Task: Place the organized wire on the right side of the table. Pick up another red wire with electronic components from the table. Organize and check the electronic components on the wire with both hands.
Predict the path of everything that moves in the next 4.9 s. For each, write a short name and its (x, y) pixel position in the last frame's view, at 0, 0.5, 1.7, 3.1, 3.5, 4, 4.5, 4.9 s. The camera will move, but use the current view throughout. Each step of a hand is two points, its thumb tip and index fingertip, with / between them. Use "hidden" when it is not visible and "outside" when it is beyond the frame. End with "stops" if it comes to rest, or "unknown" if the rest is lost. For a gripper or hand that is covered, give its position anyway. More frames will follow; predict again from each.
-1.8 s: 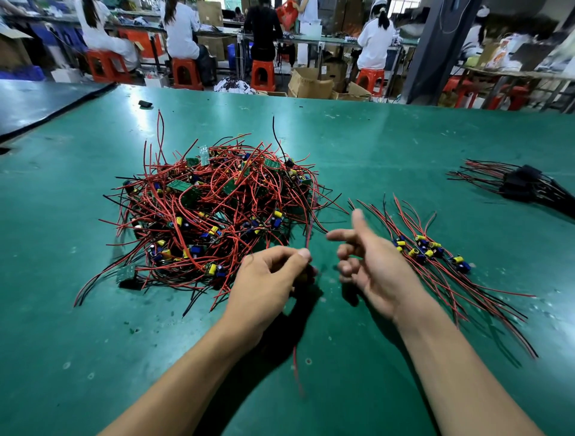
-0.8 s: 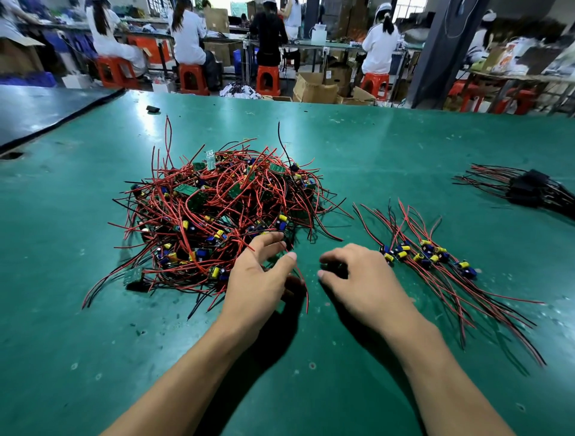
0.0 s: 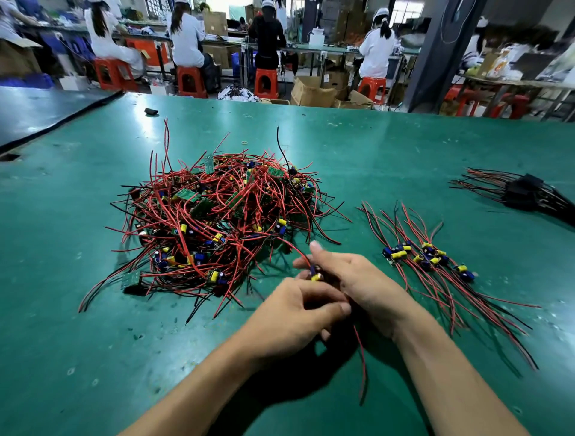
small circuit board with red and black wires: (316, 275) (382, 226) (311, 277) (314, 284) (314, 285) (307, 285) (304, 292) (304, 296)
left hand: (343, 305)/(352, 312) (318, 267)/(318, 280) (313, 265)/(310, 263) (306, 278)/(318, 278) (311, 274)/(321, 277) (315, 273)/(324, 273) (322, 278)/(324, 282) (321, 284)/(324, 286)
right hand: (305, 248)/(293, 271) (377, 211)/(358, 210) (309, 252)/(295, 248) (314, 256)/(307, 260) (305, 259)/(301, 266) (303, 254)/(294, 274) (352, 222)/(336, 235) (374, 210)/(369, 226)

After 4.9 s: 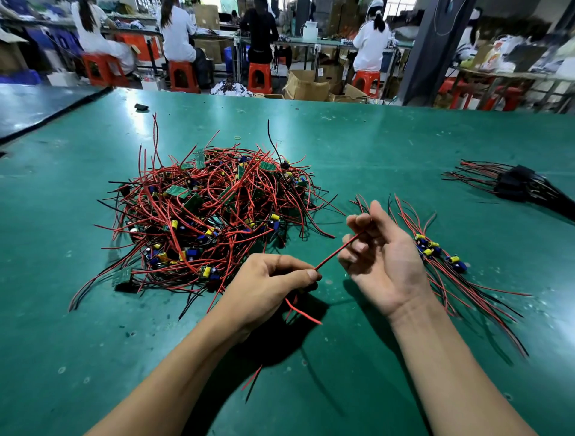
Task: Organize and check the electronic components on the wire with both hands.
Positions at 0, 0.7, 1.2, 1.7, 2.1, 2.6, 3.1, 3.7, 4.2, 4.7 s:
small circuit board with red and black wires: (296, 289) (294, 279) (299, 289) (296, 274) (289, 270) (301, 235) (281, 244) (301, 276) (305, 284) (302, 286)
left hand: (314, 277)/(317, 280) (300, 263)/(306, 271) (317, 274)/(324, 281) (304, 259)/(308, 257) (294, 238)/(297, 253) (288, 229)/(309, 233) (276, 230)/(294, 233) (303, 253)/(314, 267) (307, 269)/(313, 272) (305, 270)/(313, 276)
right hand: (366, 202)/(361, 218) (297, 242)/(290, 251) (364, 210)/(356, 219) (340, 211)/(314, 228) (290, 267)/(281, 261) (292, 252)/(307, 232) (308, 259)/(295, 248) (303, 253)/(301, 253) (300, 250)/(293, 258) (299, 240)/(290, 258)

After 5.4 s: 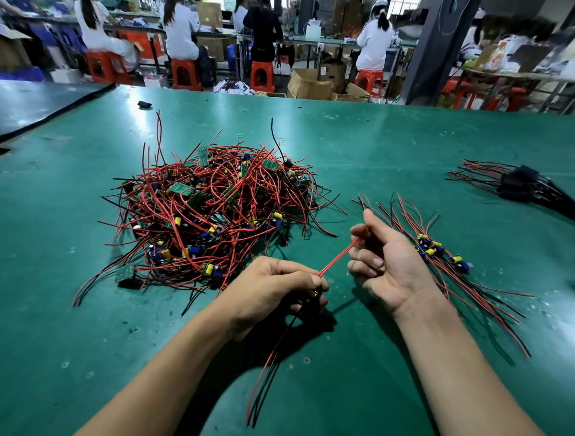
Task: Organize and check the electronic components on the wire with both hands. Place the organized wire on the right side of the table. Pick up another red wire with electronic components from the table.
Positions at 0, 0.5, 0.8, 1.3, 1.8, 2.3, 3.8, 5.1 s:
small circuit board with red and black wires: (311, 295) (295, 280) (304, 289) (313, 301) (300, 259) (384, 244) hidden (380, 244)
small circuit board with red and black wires: (277, 220) (277, 220) (277, 220) (277, 220) (277, 220) (277, 220) (311, 271) (309, 290)
left hand: (317, 283)/(328, 290) (298, 260)/(310, 265) (312, 271)/(320, 280) (325, 285)/(329, 296) (289, 237)/(311, 242) (265, 231)/(270, 237) (312, 258)/(318, 256) (308, 277)/(317, 280)
right hand: (361, 209)/(359, 230) (291, 249)/(285, 260) (317, 232)/(309, 246) (358, 222)/(362, 236) (290, 249)/(297, 237) (365, 238)/(375, 231) (311, 237)/(319, 206) (300, 258)/(288, 258)

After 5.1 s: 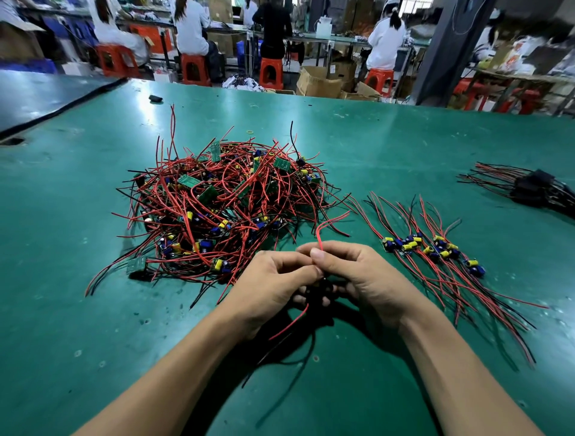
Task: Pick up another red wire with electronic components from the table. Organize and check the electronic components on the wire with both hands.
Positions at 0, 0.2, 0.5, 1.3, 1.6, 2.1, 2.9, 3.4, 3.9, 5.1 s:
small circuit board with red and black wires: (318, 288) (315, 290) (316, 291) (315, 289) (310, 288) (318, 298) (300, 257) (332, 233) (326, 295) (312, 288)
left hand: (318, 275)/(326, 278) (318, 273)/(328, 278) (324, 275)/(331, 280) (317, 272)/(326, 278) (315, 271)/(324, 278) (328, 283)/(334, 290) (297, 234)/(298, 233) (308, 248)/(322, 238) (329, 286)/(331, 280) (322, 275)/(328, 281)
right hand: (311, 255)/(298, 255) (310, 253)/(300, 258) (323, 238)/(320, 253) (319, 239)/(311, 244) (315, 242)/(307, 256) (359, 214)/(356, 230) (294, 249)/(297, 268) (342, 249)/(329, 271) (336, 252)/(339, 262) (325, 241)/(316, 255)

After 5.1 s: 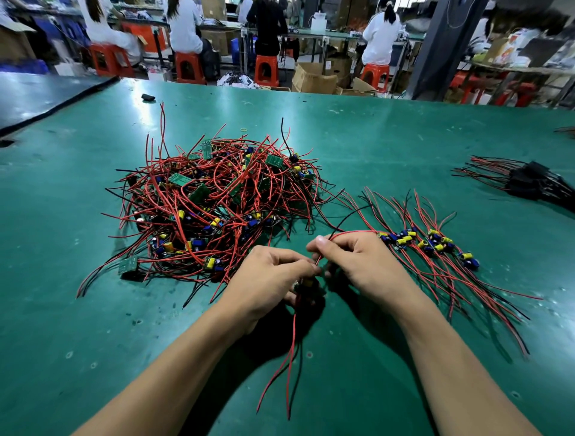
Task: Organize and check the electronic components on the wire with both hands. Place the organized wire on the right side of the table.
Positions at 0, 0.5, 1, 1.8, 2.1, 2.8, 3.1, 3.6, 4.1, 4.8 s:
small circuit board with red and black wires: (305, 284) (303, 289) (292, 277) (312, 297) (311, 298) (369, 237) (383, 241) stops
small circuit board with red and black wires: (253, 219) (253, 219) (253, 219) (253, 219) (253, 219) (253, 219) (253, 219) (251, 216) (269, 222) (274, 229)
left hand: (316, 270)/(322, 276) (322, 275)/(326, 286) (308, 256)/(318, 265) (335, 278)/(337, 291) (333, 276)/(335, 290) (275, 226)/(282, 229) (244, 218)/(264, 229) (261, 225)/(242, 208) (273, 245)/(271, 226) (280, 242)/(274, 224)
right hand: (318, 236)/(310, 250) (343, 215)/(334, 235) (300, 242)/(285, 250) (368, 208)/(376, 228) (369, 205)/(371, 226) (355, 237)/(370, 225) (319, 249)/(324, 236) (314, 246)/(313, 243) (313, 246)/(309, 246) (312, 247)/(309, 247)

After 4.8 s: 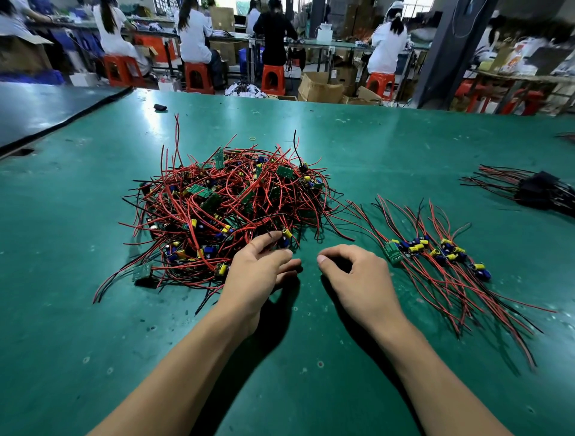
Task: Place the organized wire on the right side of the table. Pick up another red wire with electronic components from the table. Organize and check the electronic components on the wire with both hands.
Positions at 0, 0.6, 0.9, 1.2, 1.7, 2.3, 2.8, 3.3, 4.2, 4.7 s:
small circuit board with red and black wires: (285, 238) (289, 245) (311, 275) (323, 279) (381, 239) (329, 275) (316, 278) (314, 289) (312, 283) (323, 303)
left hand: (290, 251)/(284, 233) (298, 262)/(286, 245) (299, 272)/(304, 282) (315, 278)/(328, 274) (327, 270)/(328, 278) (325, 268)/(339, 268) (318, 266)/(336, 264) (323, 274)/(333, 285) (318, 265)/(330, 278) (339, 287)/(345, 299)
right hand: (321, 256)/(318, 256) (317, 260)/(313, 254) (316, 257)/(313, 251) (325, 244)/(319, 255) (372, 210)/(356, 212) (322, 238)/(315, 249) (313, 255)/(301, 262) (331, 241)/(328, 252) (310, 251)/(304, 269) (377, 220)/(379, 240)

